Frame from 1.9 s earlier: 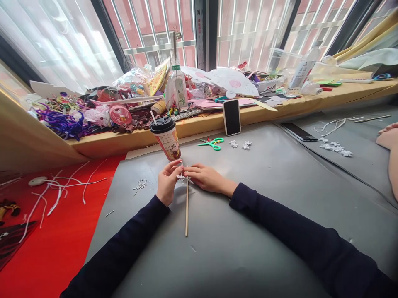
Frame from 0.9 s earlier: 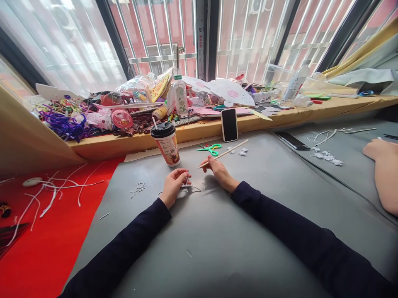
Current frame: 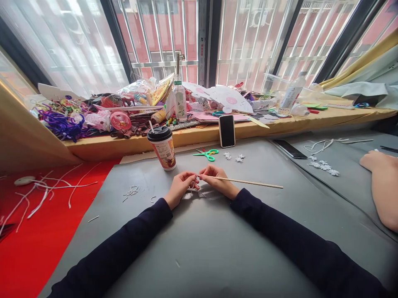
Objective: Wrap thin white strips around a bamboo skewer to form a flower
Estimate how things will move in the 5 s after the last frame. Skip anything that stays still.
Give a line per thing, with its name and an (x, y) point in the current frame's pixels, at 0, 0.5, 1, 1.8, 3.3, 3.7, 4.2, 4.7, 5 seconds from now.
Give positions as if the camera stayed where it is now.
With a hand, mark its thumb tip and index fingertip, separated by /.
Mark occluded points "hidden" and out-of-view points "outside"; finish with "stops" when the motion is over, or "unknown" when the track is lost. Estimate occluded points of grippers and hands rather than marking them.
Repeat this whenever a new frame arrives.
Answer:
bamboo skewer: (241, 181) (241, 184) (238, 176) (235, 168) (233, 167) (235, 168) (234, 169) (230, 164) (229, 164)
bunch of thin white strips: (193, 188) (194, 190) (194, 192) (197, 191) (194, 189) (194, 188) (193, 189) (194, 178) (194, 187)
right hand: (202, 176)/(207, 176) (201, 177)/(207, 179) (200, 177)/(202, 178) (201, 174)/(202, 175) (201, 173)/(200, 173) stops

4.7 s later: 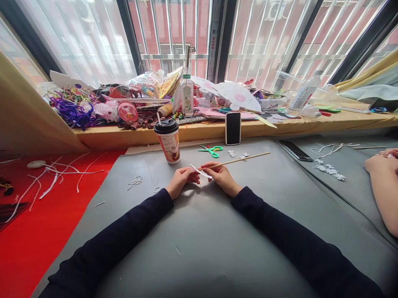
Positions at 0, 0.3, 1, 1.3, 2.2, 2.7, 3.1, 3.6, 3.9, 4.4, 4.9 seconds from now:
bamboo skewer: (235, 161) (234, 160) (233, 171) (237, 182) (238, 180) (236, 178) (238, 180) stops
bunch of thin white strips: (198, 172) (197, 181) (201, 179) (202, 183) (202, 186) (200, 188) (198, 188) (201, 189) (199, 187) (200, 187) (203, 186)
left hand: (196, 170)/(200, 174) (196, 170)/(199, 175) (199, 172)/(199, 176) (201, 175)/(202, 179) stops
right hand: (204, 169)/(202, 168) (204, 169)/(202, 167) (205, 175)/(202, 172) (207, 178)/(199, 173) stops

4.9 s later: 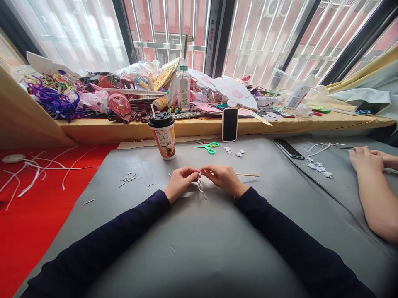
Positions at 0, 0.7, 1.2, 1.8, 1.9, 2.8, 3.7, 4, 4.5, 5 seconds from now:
bamboo skewer: (236, 175) (235, 167) (233, 167) (233, 168) (234, 169) (231, 167) stops
bunch of thin white strips: (200, 183) (196, 188) (197, 188) (196, 188) (196, 188) (197, 190) (198, 189) (198, 188) (198, 188) (190, 186)
left hand: (199, 173)/(200, 174) (198, 174)/(198, 179) (196, 176)/(196, 180) (197, 177)/(195, 182) (197, 177)/(196, 181) (198, 178)/(197, 183) stops
right hand: (205, 173)/(202, 171) (203, 177)/(205, 175) (203, 177)/(204, 175) (203, 176)/(203, 176) (203, 177)/(203, 176) (203, 177)/(203, 178) stops

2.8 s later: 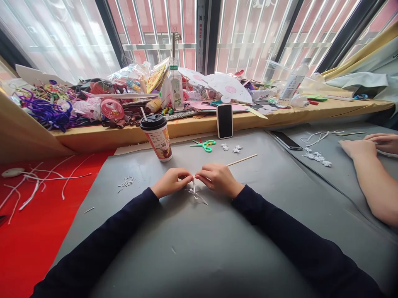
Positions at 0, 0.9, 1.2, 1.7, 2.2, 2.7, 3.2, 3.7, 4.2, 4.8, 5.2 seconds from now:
bamboo skewer: (227, 165) (227, 165) (226, 166) (226, 166) (225, 165) (228, 168) (230, 167) (229, 171) (229, 172) (229, 176) (230, 175)
bunch of thin white strips: (194, 190) (195, 189) (195, 188) (195, 188) (186, 186) (190, 189) (187, 187) (188, 187) (190, 186) (188, 185) (186, 185)
left hand: (193, 178)/(193, 183) (191, 177)/(192, 184) (192, 177)/(192, 184) (192, 178)/(192, 185) (192, 178)/(192, 186) (196, 179)/(197, 181) (193, 176)/(196, 176) stops
right hand: (199, 177)/(199, 177) (199, 177)/(198, 177) (198, 177)/(198, 178) (198, 178)/(199, 178) (197, 179)/(197, 179) (198, 176)/(197, 176) (200, 173)/(199, 173) (199, 175)/(200, 176) (199, 175)/(200, 177) (202, 174)/(192, 172) (200, 173)/(194, 172)

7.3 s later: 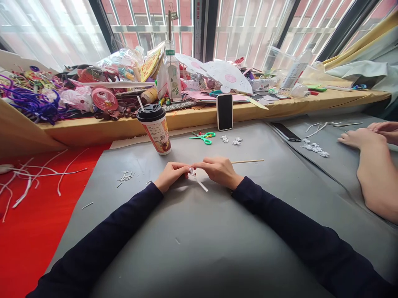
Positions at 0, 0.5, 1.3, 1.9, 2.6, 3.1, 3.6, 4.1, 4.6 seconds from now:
bamboo skewer: (231, 163) (229, 163) (228, 159) (227, 156) stops
bunch of thin white strips: (194, 175) (190, 182) (193, 186) (190, 184) (189, 183) (191, 184) stops
left hand: (192, 168)/(196, 172) (193, 169)/(191, 179) (192, 173)/(193, 177) (191, 174)/(191, 178) (189, 173)/(189, 177) (191, 175)/(190, 179) stops
right hand: (206, 165)/(195, 166) (200, 170)/(199, 166) (198, 171)/(200, 169) (197, 174)/(203, 169) (198, 171)/(202, 169) stops

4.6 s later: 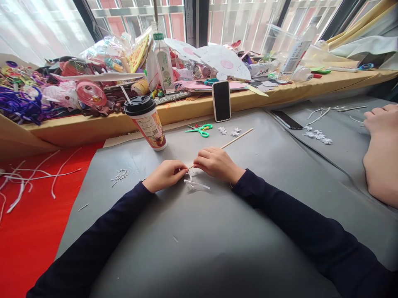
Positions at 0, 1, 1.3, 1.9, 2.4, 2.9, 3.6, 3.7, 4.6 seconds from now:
bunch of thin white strips: (190, 181) (187, 180) (191, 182) (184, 179) (184, 181) (187, 177) stops

